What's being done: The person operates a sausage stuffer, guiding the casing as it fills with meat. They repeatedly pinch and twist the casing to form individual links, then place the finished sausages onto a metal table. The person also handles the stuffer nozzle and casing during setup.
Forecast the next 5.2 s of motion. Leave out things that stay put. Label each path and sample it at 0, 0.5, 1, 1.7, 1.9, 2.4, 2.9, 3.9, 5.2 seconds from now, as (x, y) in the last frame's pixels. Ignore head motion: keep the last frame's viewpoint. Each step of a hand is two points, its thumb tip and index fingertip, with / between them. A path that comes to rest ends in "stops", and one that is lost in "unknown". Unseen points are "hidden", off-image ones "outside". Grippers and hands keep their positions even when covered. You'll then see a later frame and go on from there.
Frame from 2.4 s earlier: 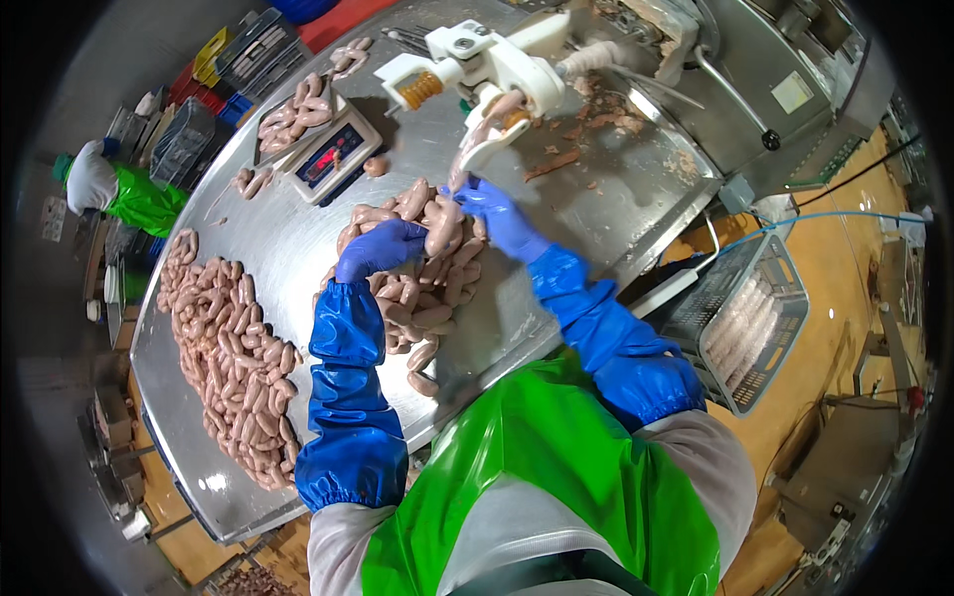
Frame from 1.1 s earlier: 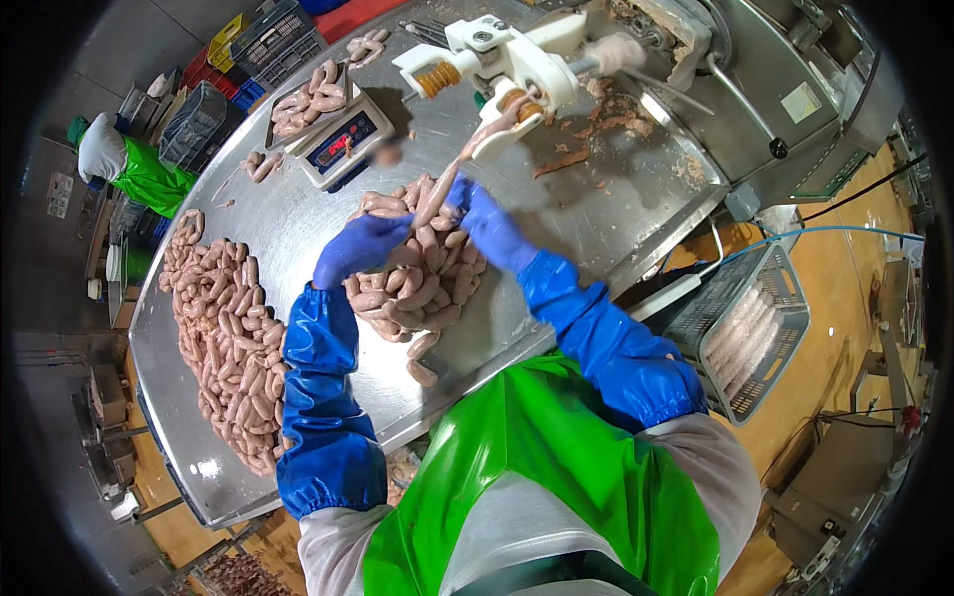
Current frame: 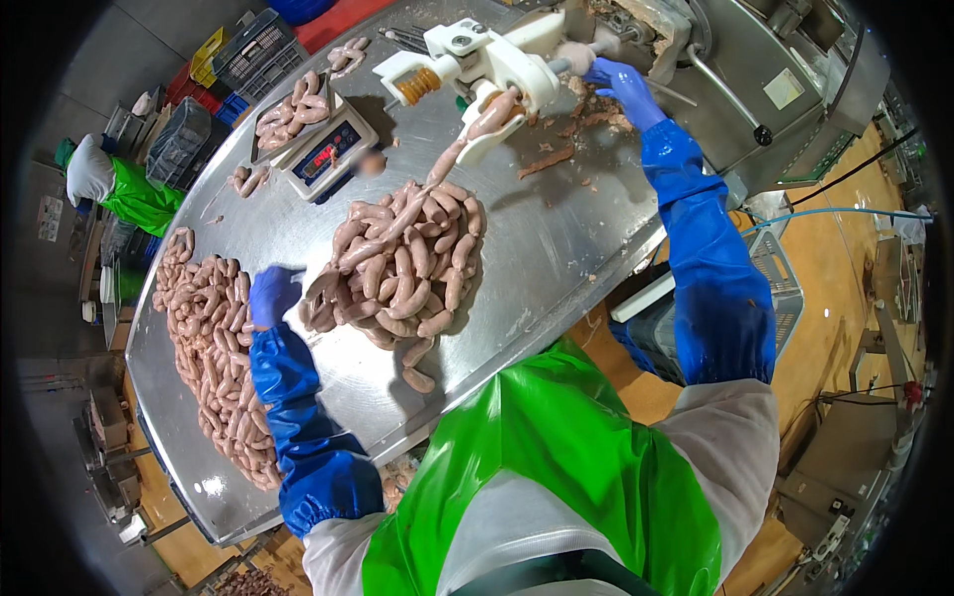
string of linked sausages: (402, 265) (369, 259) (427, 246) (420, 272) (407, 266) (424, 263) (401, 263) (271, 403) (240, 422)
left hand: (299, 284)/(303, 271) (501, 111)/(492, 77) (438, 147)/(437, 125) (436, 173)/(442, 151) (349, 271)/(358, 253) (430, 166)/(415, 139) (376, 240)/(388, 262) (325, 453)/(285, 443) (357, 454)/(328, 468)
right hand: (609, 56)/(595, 58) (540, 148)/(521, 146) (379, 262)/(372, 253) (417, 246)/(403, 241) (604, 222)/(600, 206) (625, 299)/(620, 303) (638, 267)/(634, 251) (267, 391)/(254, 365) (392, 198)/(410, 145)

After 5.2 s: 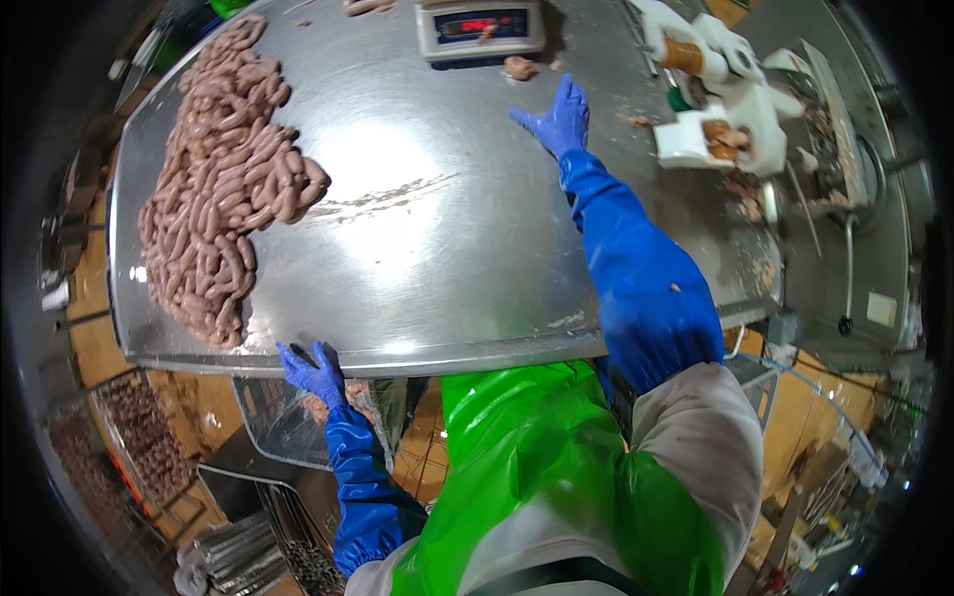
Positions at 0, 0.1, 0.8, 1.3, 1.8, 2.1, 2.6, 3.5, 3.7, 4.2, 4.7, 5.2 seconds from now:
white hinged linker attachment: (733, 101) (733, 101) (733, 101) (733, 101) (733, 101) (718, 70) (685, 43) stops
left hand: (316, 342)/(278, 342) (319, 343)/(279, 343) (422, 396)/(398, 385) (464, 413)/(470, 402) (617, 329)/(639, 318) (741, 156)/(743, 131) (709, 183)/(694, 186) (314, 408)/(311, 405) (308, 395)/(293, 388) (489, 283)/(483, 266) (639, 320)/(662, 281) (627, 300)/(655, 276)
right hand: (515, 111)/(567, 77) (496, 81)/(552, 60) (288, 375)/(286, 359) (507, 381)/(501, 369) (795, 209)/(811, 209) (647, 187)/(664, 180) (768, 157)/(751, 156) unknown

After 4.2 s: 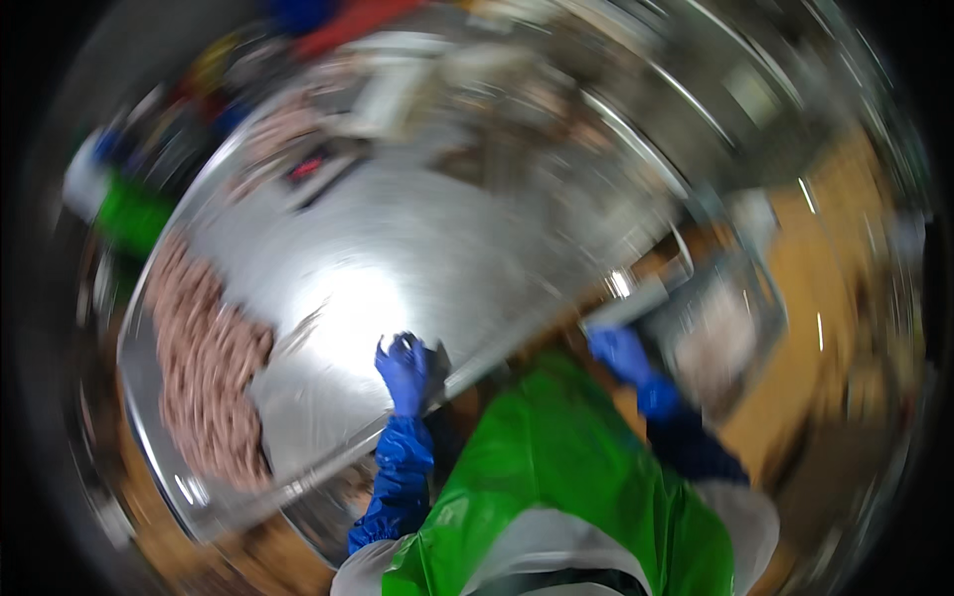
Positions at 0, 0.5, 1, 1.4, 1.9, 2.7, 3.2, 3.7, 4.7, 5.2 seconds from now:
metal rod with bunched casing: hidden (725, 357) (725, 357) (727, 354) (712, 352) (740, 350) (708, 337) (504, 304) (337, 297) (353, 249)
left hand: (415, 345)/(404, 335) (562, 300)/(556, 257) (540, 292)/(546, 257) (538, 294)/(544, 259) (537, 296)/(544, 259) (569, 289)/(566, 253) (638, 330)/(641, 305) (447, 356)/(433, 338) (329, 340)/(311, 323) (355, 303)/(322, 280)
right hand: (593, 341)/(587, 336) (698, 395)/(694, 390) (679, 403)/(673, 408) (667, 382)/(658, 382) (652, 377)/(644, 384) (704, 398)/(704, 399) (714, 362)/(703, 343) (619, 212)/(598, 207) (412, 238)/(372, 224) (422, 202)/(384, 186)

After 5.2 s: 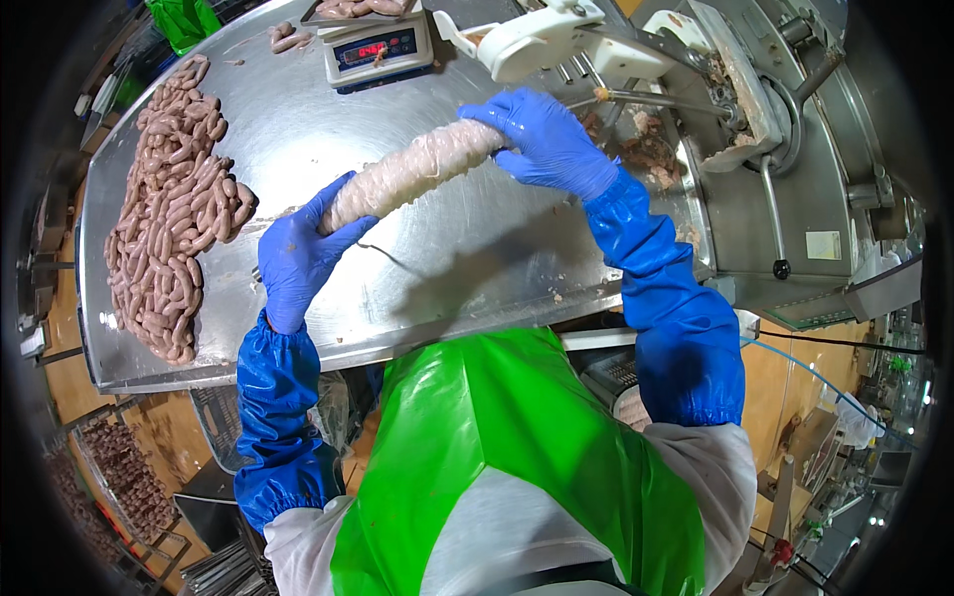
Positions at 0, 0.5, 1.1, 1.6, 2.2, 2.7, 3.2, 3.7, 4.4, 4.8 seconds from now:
string of linked sausages: hidden hidden hidden hidden hidden hidden hidden hidden (516, 113) (475, 152)
metal rod with bunched casing: (413, 168) (409, 151) (391, 153) (400, 154) (569, 247) (671, 253) stops
white hinged linker attachment: (537, 37) (537, 37) (537, 37) (537, 37) (537, 37) (537, 37) (537, 37) (574, 51) (578, 60) (581, 59)
left hand: (371, 221)/(344, 177) (369, 200)/(354, 150) (372, 196)/(358, 147) (371, 202)/(355, 158) (649, 146)/(662, 113) (564, 109)/(549, 108) (482, 235)/(477, 233) (577, 101)/(583, 78) (497, 120)/(495, 125) (493, 107)/(497, 81)
right hand: (496, 148)/(467, 111) (617, 103)/(617, 93) (667, 101)/(668, 89) (630, 102)/(624, 87) (586, 281)/(591, 257) (557, 212)/(569, 183) (710, 201)/(719, 186) (606, 337)/(595, 335) (636, 101)/(624, 91) (681, 119)/(668, 112)

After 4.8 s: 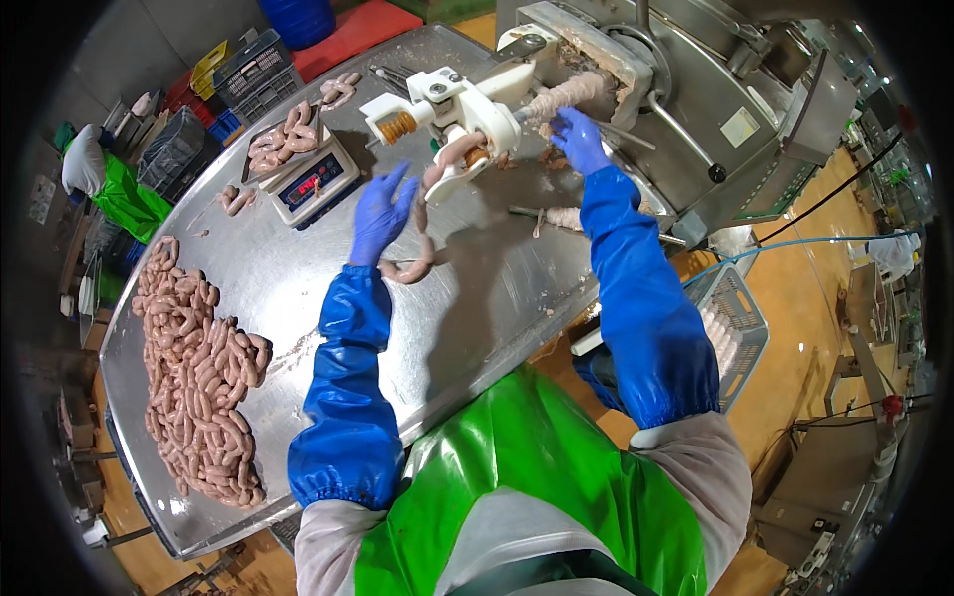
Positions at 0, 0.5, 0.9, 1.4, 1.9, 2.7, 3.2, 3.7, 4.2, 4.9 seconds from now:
string of linked sausages: (420, 231) (433, 214) (457, 213) (392, 239) (417, 236) (409, 238) (404, 236) (394, 240) (376, 242) (394, 249)
left hand: (415, 190)/(409, 169) (394, 206)/(397, 210) (470, 156)/(468, 131) (382, 211)/(379, 209) (425, 166)/(429, 160) (437, 162)/(438, 146) (406, 185)/(402, 164) (391, 193)/(395, 189) (465, 168)/(466, 138) (388, 199)/(388, 190)
right hand: (565, 112)/(554, 113) (509, 115)/(498, 116) (513, 116)/(501, 118) stops

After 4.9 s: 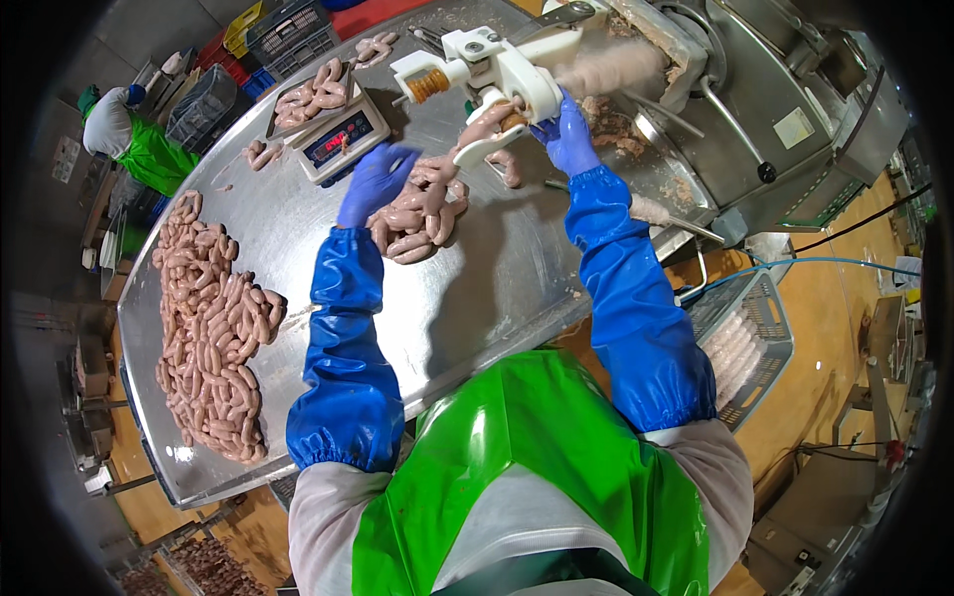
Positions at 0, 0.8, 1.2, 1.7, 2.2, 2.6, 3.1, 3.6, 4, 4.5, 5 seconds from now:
string of linked sausages: (419, 212) (412, 213) (390, 209) (412, 223) (395, 214) (419, 225) (392, 216) (420, 225) (437, 227) (421, 231) (393, 219)
left hand: (416, 160)/(417, 151) (386, 189)/(378, 186) (516, 122)/(511, 80) (390, 193)/(387, 193) (507, 129)/(507, 88) (379, 197)/(389, 184) (507, 128)/(502, 91) (383, 193)/(390, 188) (453, 138)/(448, 110) (420, 171)/(417, 167) (507, 116)/(495, 94)
right hand: (558, 89)/(543, 87) (557, 90)/(543, 87) (559, 87)/(545, 87) (559, 89)/(544, 88) (559, 86)/(543, 86) (560, 89)/(545, 88) (559, 86)/(544, 86) (560, 91)/(544, 89) (558, 89)/(544, 88) (559, 88)/(544, 87) (584, 84)/(571, 81)

